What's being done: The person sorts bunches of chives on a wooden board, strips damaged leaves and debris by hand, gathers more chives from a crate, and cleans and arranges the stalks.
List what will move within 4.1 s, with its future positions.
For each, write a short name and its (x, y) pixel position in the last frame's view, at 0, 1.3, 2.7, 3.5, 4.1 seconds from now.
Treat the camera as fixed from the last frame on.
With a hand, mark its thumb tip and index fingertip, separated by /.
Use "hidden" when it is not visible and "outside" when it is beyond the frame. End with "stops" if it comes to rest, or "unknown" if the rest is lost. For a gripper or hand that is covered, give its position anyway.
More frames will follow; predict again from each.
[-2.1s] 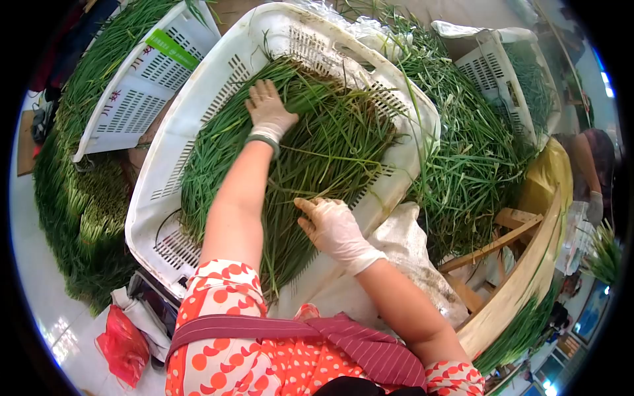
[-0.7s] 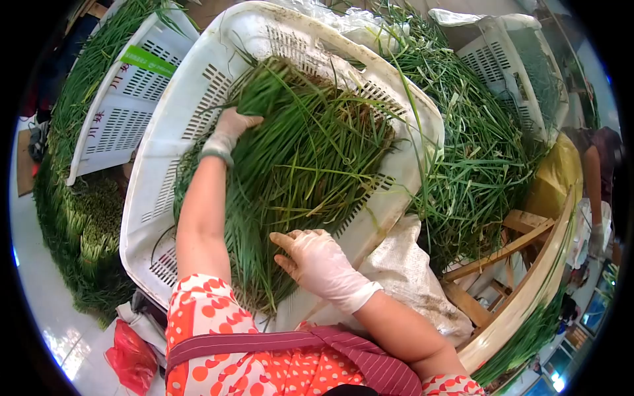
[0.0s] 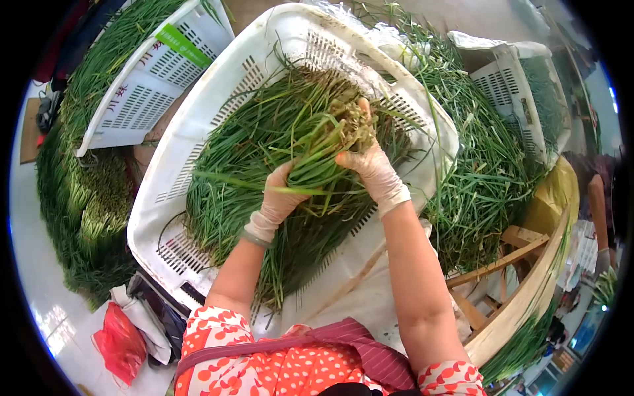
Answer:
bunch of green chives: (317, 158) (349, 164) (527, 199) (517, 313) (555, 318)
left hand: (320, 186)/(308, 161) (361, 136)/(358, 116) (291, 268)/(269, 241) (520, 314)/(512, 300) (553, 322)/(558, 304)
right hand: (336, 157)/(363, 101) (357, 142)/(360, 126) (582, 278)/(582, 270) (515, 361)/(522, 353) (533, 342)/(556, 317)

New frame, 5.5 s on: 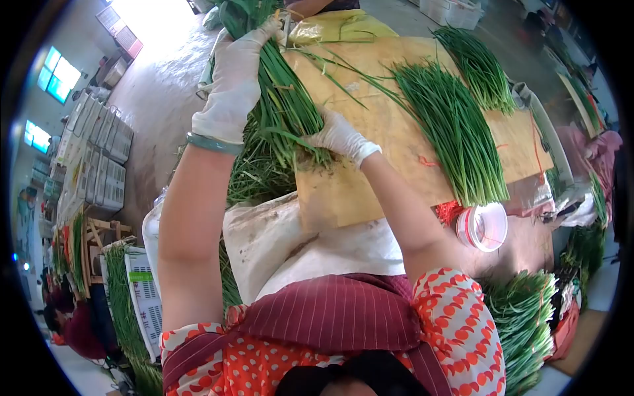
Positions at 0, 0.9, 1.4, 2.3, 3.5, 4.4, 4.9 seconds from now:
bunch of green chives: (277, 84) (133, 105) (134, 116) (143, 118) (142, 150) (146, 173) (148, 179)
left hand: (272, 22)/(274, 28) (73, 91)/(78, 90) (63, 103)/(67, 103) (96, 127)/(100, 118) (81, 150)/(86, 142) (82, 165)/(85, 156) (87, 175)/(93, 168)
right hand: (297, 145)/(302, 110) (263, 104)/(261, 96) (237, 139)/(232, 135) (192, 107)/(190, 89) (179, 114)/(178, 99) (186, 128)/(178, 125) (244, 72)/(241, 76)

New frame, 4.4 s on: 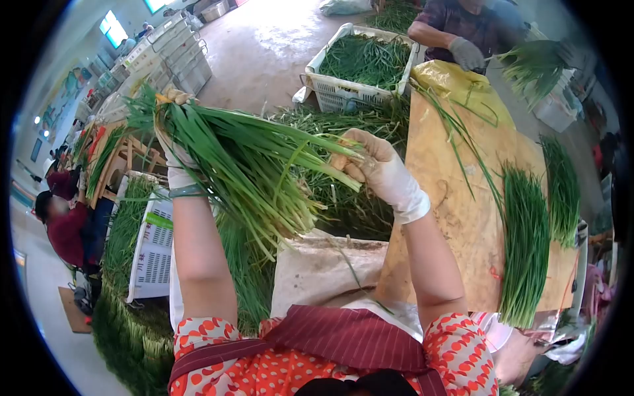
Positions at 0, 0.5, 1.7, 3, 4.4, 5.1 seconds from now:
bunch of green chives: (241, 156) (236, 161) (246, 150) (267, 132) (270, 124) (279, 128)
left hand: (156, 103)/(165, 94) (157, 115)/(168, 111) (170, 109)/(181, 101) (197, 91)/(208, 77) (205, 93)/(216, 86) (221, 106)/(230, 98)
right hand: (343, 154)/(327, 139) (430, 129)/(416, 125) (345, 142)/(339, 124) (325, 164)/(324, 140) (369, 109)/(359, 108) (374, 118)/(375, 108)

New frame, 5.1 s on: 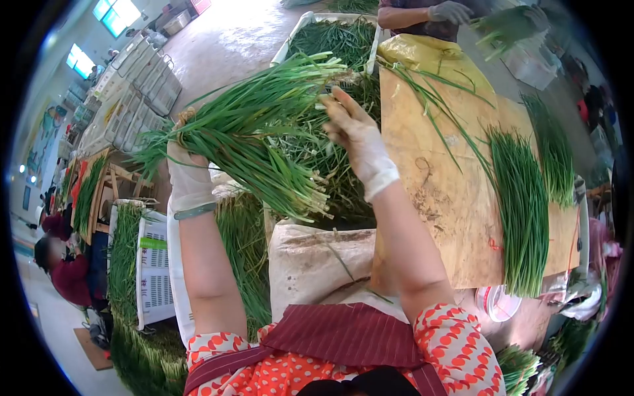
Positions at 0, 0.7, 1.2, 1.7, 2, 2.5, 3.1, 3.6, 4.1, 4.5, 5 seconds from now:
bunch of green chives: (243, 134) (236, 142) (232, 142) (229, 147) (228, 147) (212, 149) (215, 158) (210, 155) (211, 159) stops
left hand: (181, 123)/(188, 114) (169, 144)/(177, 133) (166, 142)/(173, 130) (161, 150)/(166, 137) (160, 149)/(168, 136) (145, 158)/(152, 146) (141, 169)/(150, 148) (141, 168)/(150, 149) (141, 171)/(149, 154) (141, 174)/(149, 155) (139, 170)/(144, 155)
right hand: (333, 106)/(335, 94) (416, 98)/(399, 97) (322, 92)/(320, 80) (374, 98)/(371, 94) (324, 125)/(324, 107) (381, 107)/(379, 103) (311, 115)/(307, 118) (297, 146)/(289, 122) (331, 130)/(323, 141) (352, 106)/(348, 99) (303, 118)/(308, 116)

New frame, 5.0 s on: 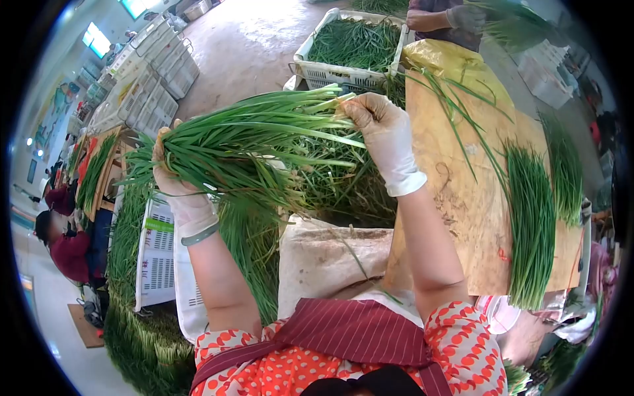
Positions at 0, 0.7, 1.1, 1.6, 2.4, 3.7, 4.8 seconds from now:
bunch of green chives: (236, 144) (218, 145) (224, 142) (235, 147) (244, 156) (224, 169) (206, 197)
left hand: (157, 146)/(164, 131) (137, 163)/(142, 145) (141, 158)/(144, 144) (147, 147)/(154, 134) (157, 137)/(171, 125) (133, 165)/(142, 148) (111, 155)/(119, 133)
right hand: (341, 109)/(345, 108) (344, 103)/(339, 100) (313, 168)/(304, 161) (299, 160)/(294, 111) (340, 110)/(336, 98) (404, 103)/(400, 96) (275, 186)/(280, 177)

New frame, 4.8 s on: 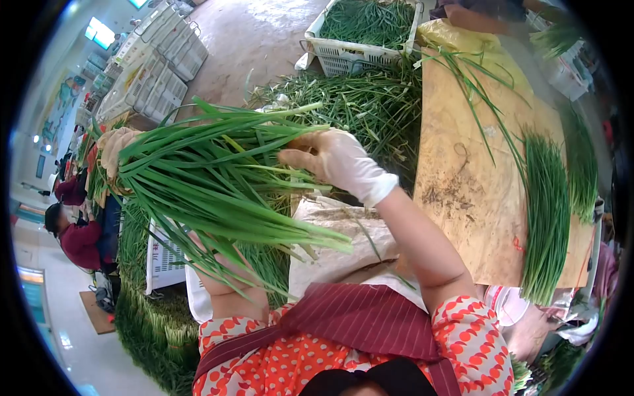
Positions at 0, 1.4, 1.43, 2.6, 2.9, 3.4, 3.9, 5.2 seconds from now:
bunch of green chives: (213, 176) (216, 177) (217, 178) (185, 193) (203, 136) (231, 55) (278, 73) (288, 147)
left hand: (113, 138)/(121, 115) (106, 136)/(113, 119) (106, 136)/(113, 119) (69, 139)/(74, 128) (115, 84)/(125, 76) outside outside (207, 127)/(219, 114)
right hand: (286, 162)/(291, 153) (321, 118)/(312, 117) (323, 117)/(312, 117) (357, 126)/(358, 116) (289, 179)/(285, 147) (311, 135)/(366, 55) (303, 101)/(298, 48) (394, 77)/(386, 75)

